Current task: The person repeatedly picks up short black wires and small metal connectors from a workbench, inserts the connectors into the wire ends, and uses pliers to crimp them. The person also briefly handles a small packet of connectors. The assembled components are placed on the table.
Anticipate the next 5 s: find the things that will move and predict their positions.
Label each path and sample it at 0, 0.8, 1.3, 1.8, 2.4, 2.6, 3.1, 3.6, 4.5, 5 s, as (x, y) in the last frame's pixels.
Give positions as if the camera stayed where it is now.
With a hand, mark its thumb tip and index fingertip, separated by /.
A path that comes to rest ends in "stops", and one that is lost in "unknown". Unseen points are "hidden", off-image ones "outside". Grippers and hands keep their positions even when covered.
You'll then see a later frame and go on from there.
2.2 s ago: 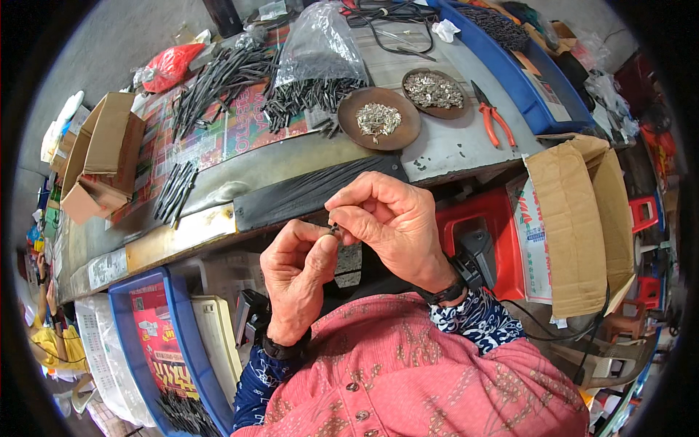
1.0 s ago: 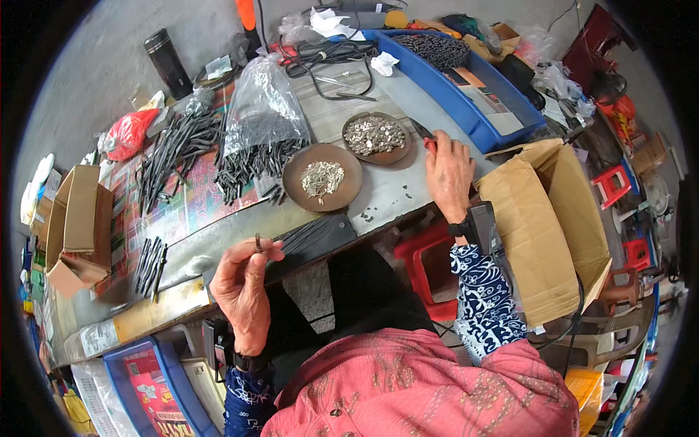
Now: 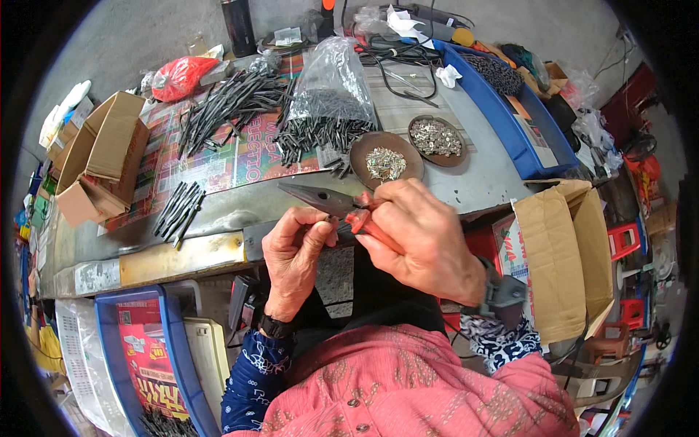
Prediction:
orange-handled pliers: (355, 213) (481, 157) (479, 161) (484, 164) stops
thin black wire piece: (331, 221) (328, 213) (340, 226) (349, 228) (352, 229) (352, 232) (353, 243) (355, 256) (342, 246) (343, 247)
small metal connector: hidden hidden hidden hidden hidden (375, 239) (350, 259) (349, 271) (339, 264) (344, 261)
left hand: (328, 225)/(327, 220) (325, 226)/(328, 223) (333, 238)/(333, 231) (339, 245)/(340, 233) (343, 251)/(343, 240) (342, 254)/(344, 242) (342, 267)/(344, 253) (338, 275)/(342, 264) (330, 270)/(329, 254) (330, 270)/(332, 256)
right hand: (373, 226)/(376, 212) (469, 166)/(481, 171) (470, 166)/(484, 165) (438, 170)/(449, 153) (421, 190)/(422, 185) (385, 237)/(387, 229) (354, 266)/(360, 254) (354, 269)/(375, 240) (342, 260)/(354, 251) (339, 260)/(350, 253)

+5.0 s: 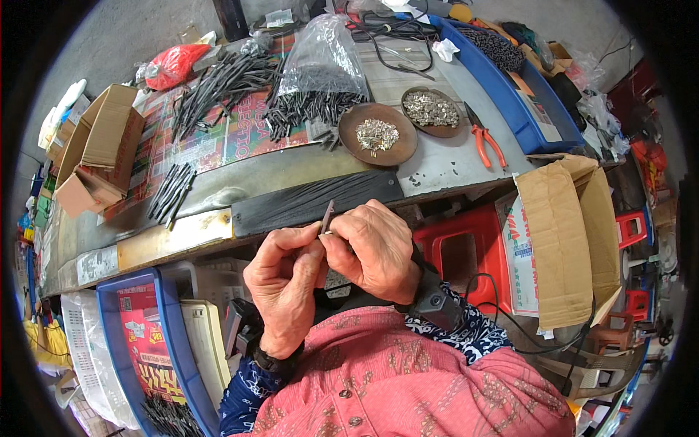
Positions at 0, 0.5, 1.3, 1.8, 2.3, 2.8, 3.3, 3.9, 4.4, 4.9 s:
thin black wire piece: (327, 219) (323, 219) (322, 220) (319, 218) (324, 220) (316, 224) (316, 217) (255, 220) (313, 179) (187, 189)
left hand: (314, 242)/(315, 227) (312, 243)/(313, 230) (307, 246)/(306, 231) (308, 246)/(307, 232) (311, 247)/(310, 230) (303, 248)/(301, 232) (305, 245)/(303, 238) (242, 239)/(246, 227) (294, 202)/(303, 192) (190, 204)/(188, 202)
right hand: (324, 232)/(334, 224) (322, 237)/(326, 232) (323, 240)/(332, 226) (319, 237)/(332, 229) (316, 234)/(334, 170) (303, 241)/(314, 177) (302, 230)/(321, 231) (341, 185)/(355, 196) (337, 186)/(353, 192) (376, 178)/(385, 179)

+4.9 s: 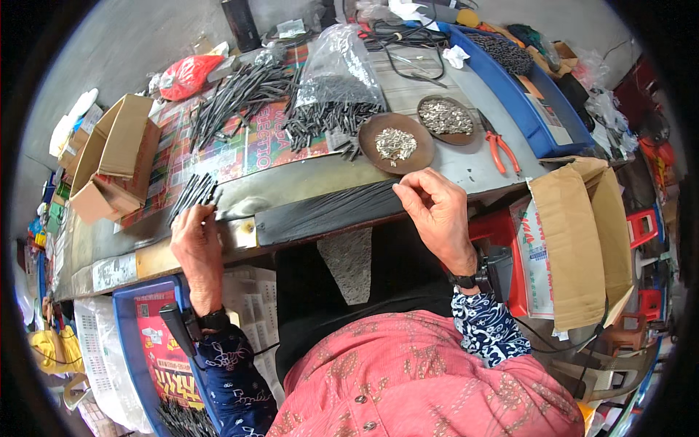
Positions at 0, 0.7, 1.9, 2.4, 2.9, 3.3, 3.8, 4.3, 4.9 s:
thin black wire piece: hidden hidden hidden hidden (333, 215) (342, 245) (340, 242) stops
small metal connector: hidden hidden (395, 165) (395, 178) (363, 223) (345, 239) (346, 238) (345, 239) hidden
left hand: (211, 214)/(209, 212) (201, 206)/(199, 204) (233, 130)/(236, 120) (246, 117)/(244, 113) (335, 227)/(339, 210) (339, 257)/(342, 240) stops
right hand: (396, 187)/(405, 187) (394, 179)/(399, 161) (401, 171)/(411, 167) (397, 183)/(410, 176) (372, 228)/(374, 215) (360, 240)/(355, 232) (360, 238)/(358, 232) (355, 236)/(358, 227) (351, 241)/(355, 218)

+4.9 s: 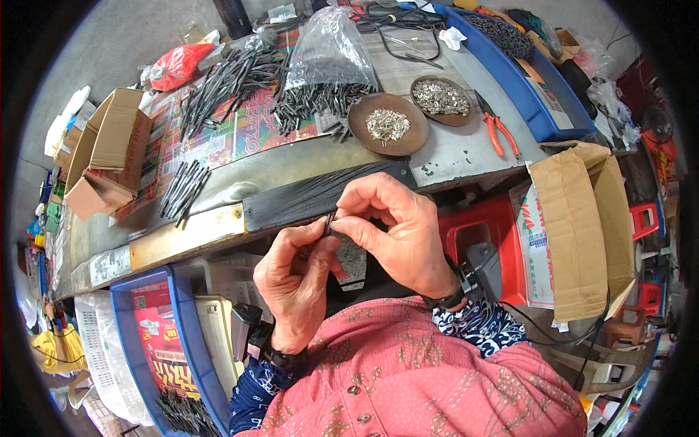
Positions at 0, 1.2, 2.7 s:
left hand: (328, 239)/(326, 224) (302, 229)/(298, 235) (316, 238)/(319, 237)
right hand: (338, 226)/(342, 201) (343, 137)/(344, 133) (340, 212)/(331, 199)

